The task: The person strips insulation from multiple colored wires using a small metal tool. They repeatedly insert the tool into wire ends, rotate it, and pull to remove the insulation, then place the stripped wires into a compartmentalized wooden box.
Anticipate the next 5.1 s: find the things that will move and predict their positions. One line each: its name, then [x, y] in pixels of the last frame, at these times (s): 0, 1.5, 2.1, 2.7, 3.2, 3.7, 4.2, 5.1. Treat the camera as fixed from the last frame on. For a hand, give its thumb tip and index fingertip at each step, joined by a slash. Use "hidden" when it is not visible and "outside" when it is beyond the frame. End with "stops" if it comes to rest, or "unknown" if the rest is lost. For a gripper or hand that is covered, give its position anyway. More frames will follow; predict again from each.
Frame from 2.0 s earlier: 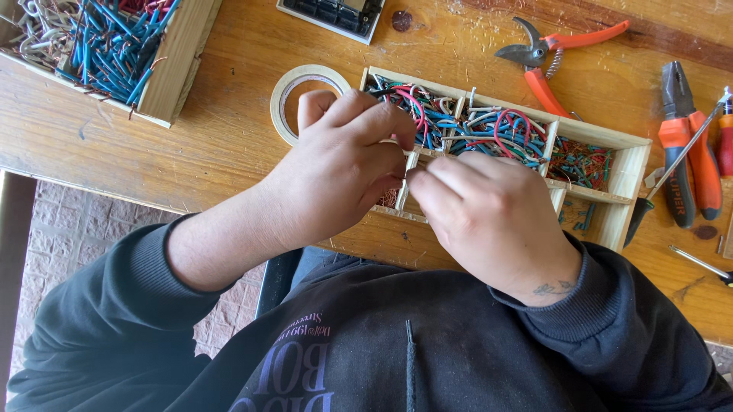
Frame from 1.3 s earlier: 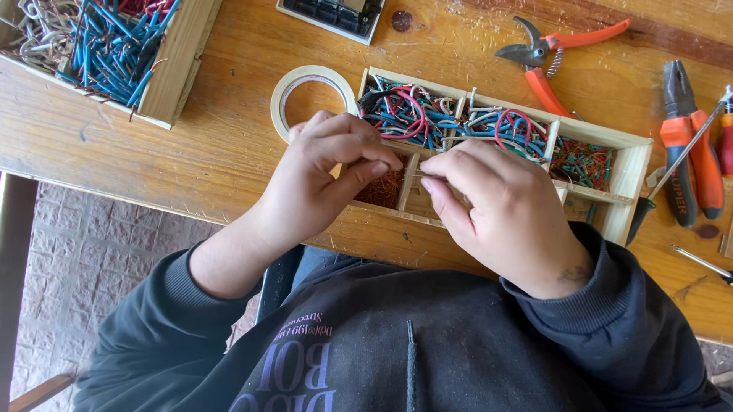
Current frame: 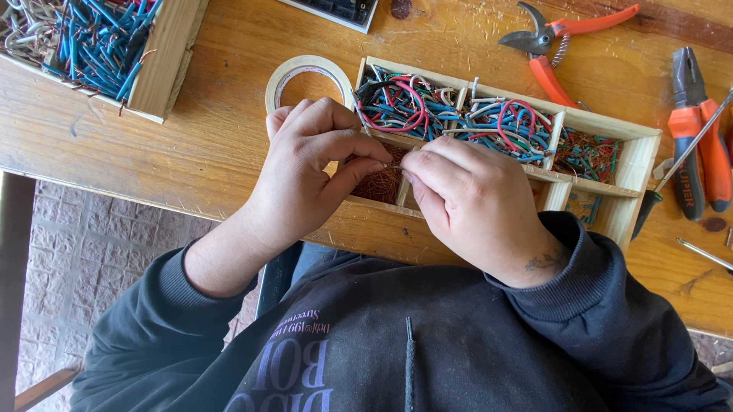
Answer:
metal tweezers: [400, 167] [394, 168] [398, 172] [399, 167] [485, 191] [673, 159] [626, 159] [618, 150]
short white wire piece: [388, 166] [378, 164] [372, 160] [383, 164] hidden hidden hidden hidden
left hand: [385, 159]/[390, 161] [376, 157]/[379, 156] [370, 150]/[371, 152] [381, 164]/[378, 160] [376, 146]/[388, 148] [327, 123]/[359, 122] [316, 125]/[342, 127] [324, 123]/[345, 128]
right hand: [414, 168]/[405, 166] [405, 167]/[407, 173] [405, 173]/[402, 166] [412, 171]/[410, 165] [496, 192]/[491, 185] [685, 163]/[674, 152] [646, 161]/[640, 158] [623, 148]/[622, 148]

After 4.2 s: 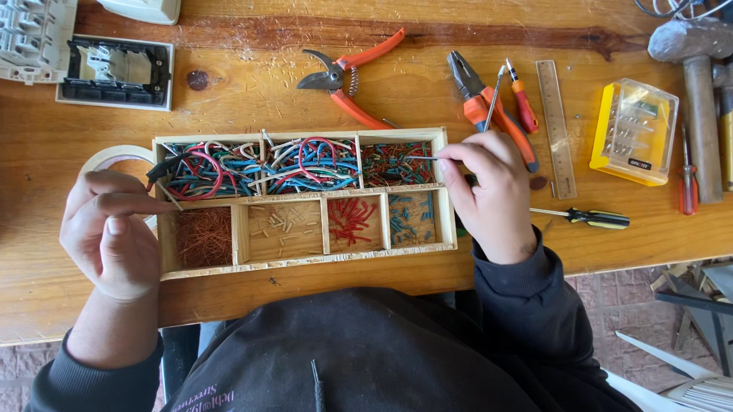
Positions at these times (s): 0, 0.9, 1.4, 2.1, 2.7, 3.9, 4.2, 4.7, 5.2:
metal tweezers: [431, 158] [424, 152] [424, 148] [453, 206] [410, 246] [433, 145] [409, 154] stops
short white wire piece: hidden hidden hidden [445, 226] [404, 273] hidden hidden hidden hidden
left hand: [111, 219]/[167, 206] [122, 214]/[170, 205] [121, 215]/[170, 206] [123, 214]/[172, 207] [127, 216]/[177, 211] [130, 217]/[180, 213] [125, 217]/[175, 211] stops
right hand: [444, 156]/[441, 154] [427, 149]/[426, 150] [436, 146]/[434, 148] [468, 186]/[455, 187] [414, 221]/[407, 229] [443, 141]/[442, 139] [421, 150]/[417, 149] [415, 154]/[410, 155] [414, 154]/[409, 153]

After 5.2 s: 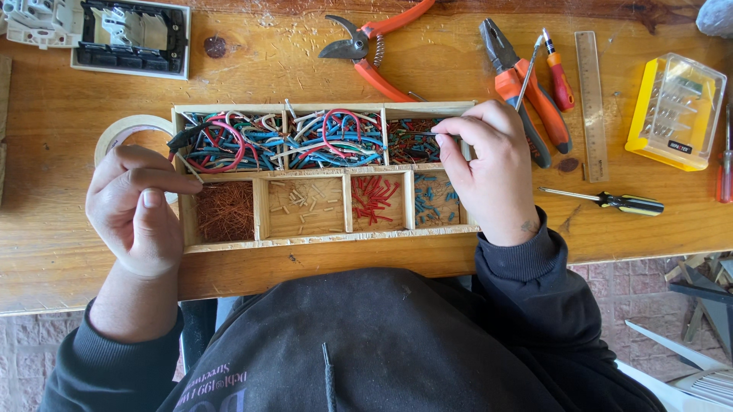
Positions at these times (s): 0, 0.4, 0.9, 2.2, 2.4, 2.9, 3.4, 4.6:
metal tweezers: [435, 134] [434, 133] [436, 134] [247, 210] [246, 212] [250, 211] [290, 251] [243, 206]
short white wire piece: hidden hidden hidden [224, 211] [223, 214] [218, 218] [270, 279] [207, 224]
left hand: [151, 191]/[198, 187] [150, 190]/[197, 188] [148, 192]/[196, 190] [226, 212]/[219, 211] [224, 209]/[217, 212] [206, 216]/[204, 219] [234, 203]/[220, 212] [208, 235]/[212, 222]
right hand: [443, 131]/[438, 131] [444, 131]/[438, 129] [457, 132]/[450, 133] [269, 213]/[268, 198] [269, 216]/[265, 200] [271, 206]/[269, 198] [306, 215]/[302, 219] [255, 194]/[256, 195]

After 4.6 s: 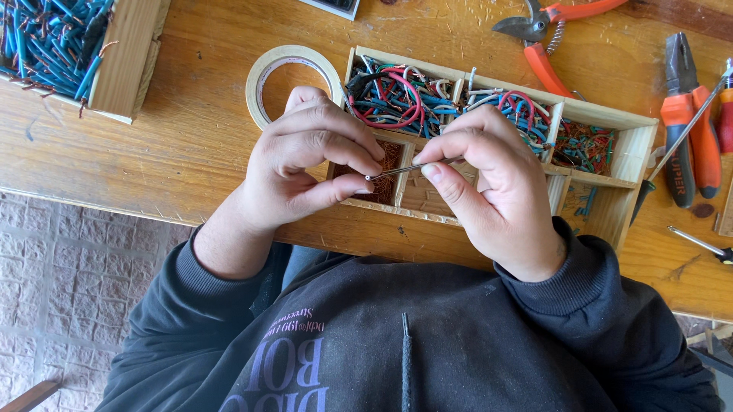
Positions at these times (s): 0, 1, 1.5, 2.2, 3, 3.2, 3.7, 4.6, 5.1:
metal tweezers: [408, 168] [406, 169] [405, 170] [399, 175] [398, 174] [397, 173] [402, 160] [434, 154] [411, 172]
short white wire piece: [369, 177] [378, 164] [376, 164] [378, 164] [378, 166] [380, 167] [380, 157] hidden hidden
left hand: [372, 189]/[374, 177] [385, 154]/[375, 161] [383, 147]/[376, 159] [384, 149]/[375, 160] [381, 142]/[374, 160] [384, 143]/[376, 160] [382, 145]/[380, 153] [376, 152]/[377, 155] [354, 143]/[367, 137]
right hand: [428, 160]/[422, 160] [429, 174]/[424, 163] [428, 171]/[423, 166] [427, 177]/[418, 178] [420, 179]/[413, 176] [421, 179]/[412, 175] [425, 155]/[414, 154] [451, 150]/[450, 151] [413, 170]/[410, 166]

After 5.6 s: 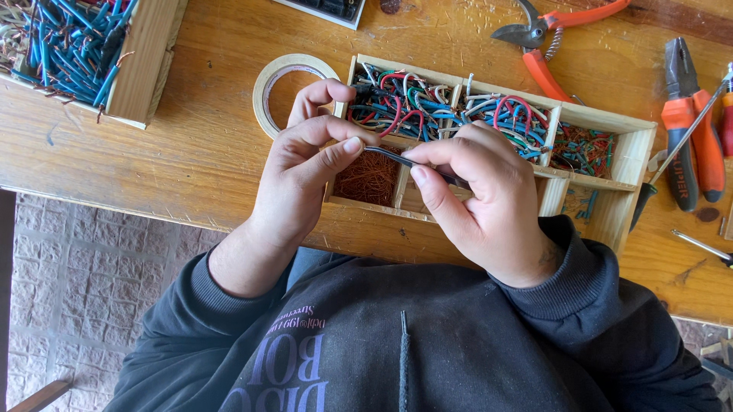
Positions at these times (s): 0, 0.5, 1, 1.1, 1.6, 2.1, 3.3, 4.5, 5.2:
metal tweezers: [407, 161] [411, 159] [409, 159] [408, 159] [412, 189] [447, 182] [487, 176] [475, 178] [656, 148]
short white wire piece: [365, 147] [369, 143] [371, 147] [371, 150] [378, 186] [416, 184] hidden hidden hidden
left hand: [357, 143]/[371, 141] [361, 140]/[375, 130] [363, 142]/[379, 134] [362, 146]/[379, 135] [372, 185]/[377, 160] [352, 152]/[360, 141] [292, 132]/[304, 120] [325, 185]/[325, 156] [316, 153]/[313, 145]
right hand: [418, 165]/[412, 162] [417, 160]/[415, 157] [418, 162]/[413, 154] [421, 162]/[415, 155] [447, 195]/[426, 175] [464, 186]/[449, 183] [506, 181]/[498, 167] [497, 183]/[490, 172] [658, 161]/[648, 150]

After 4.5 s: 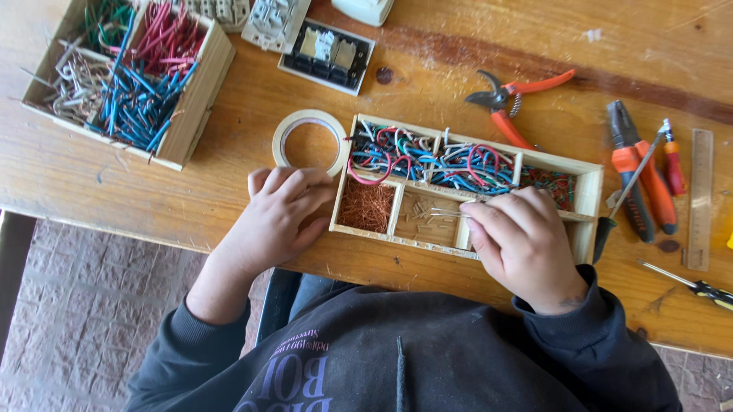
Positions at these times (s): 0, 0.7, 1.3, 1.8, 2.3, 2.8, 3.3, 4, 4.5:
metal tweezers: [454, 213] [601, 189] [571, 208] [585, 196] [548, 184] [545, 184] [585, 200] [582, 258] [480, 244]
short white wire piece: hidden hidden hidden hidden hidden hidden [558, 204] [561, 275] [460, 255]
left hand: [328, 222]/[328, 197] [321, 194]/[319, 187] [384, 138]/[384, 143] [364, 192]/[375, 134] [343, 140]/[351, 121] [340, 120]/[347, 115] [342, 118]/[348, 117] [358, 136]/[362, 125] [460, 267]/[474, 236]
right hand: [472, 216]/[466, 208] [603, 199]/[595, 190] [577, 207]/[568, 199] [603, 198]/[602, 191] [557, 182]/[555, 182] [552, 182]/[549, 183] [597, 200]/[588, 191] [613, 245]/[597, 248] [502, 239]/[481, 238]

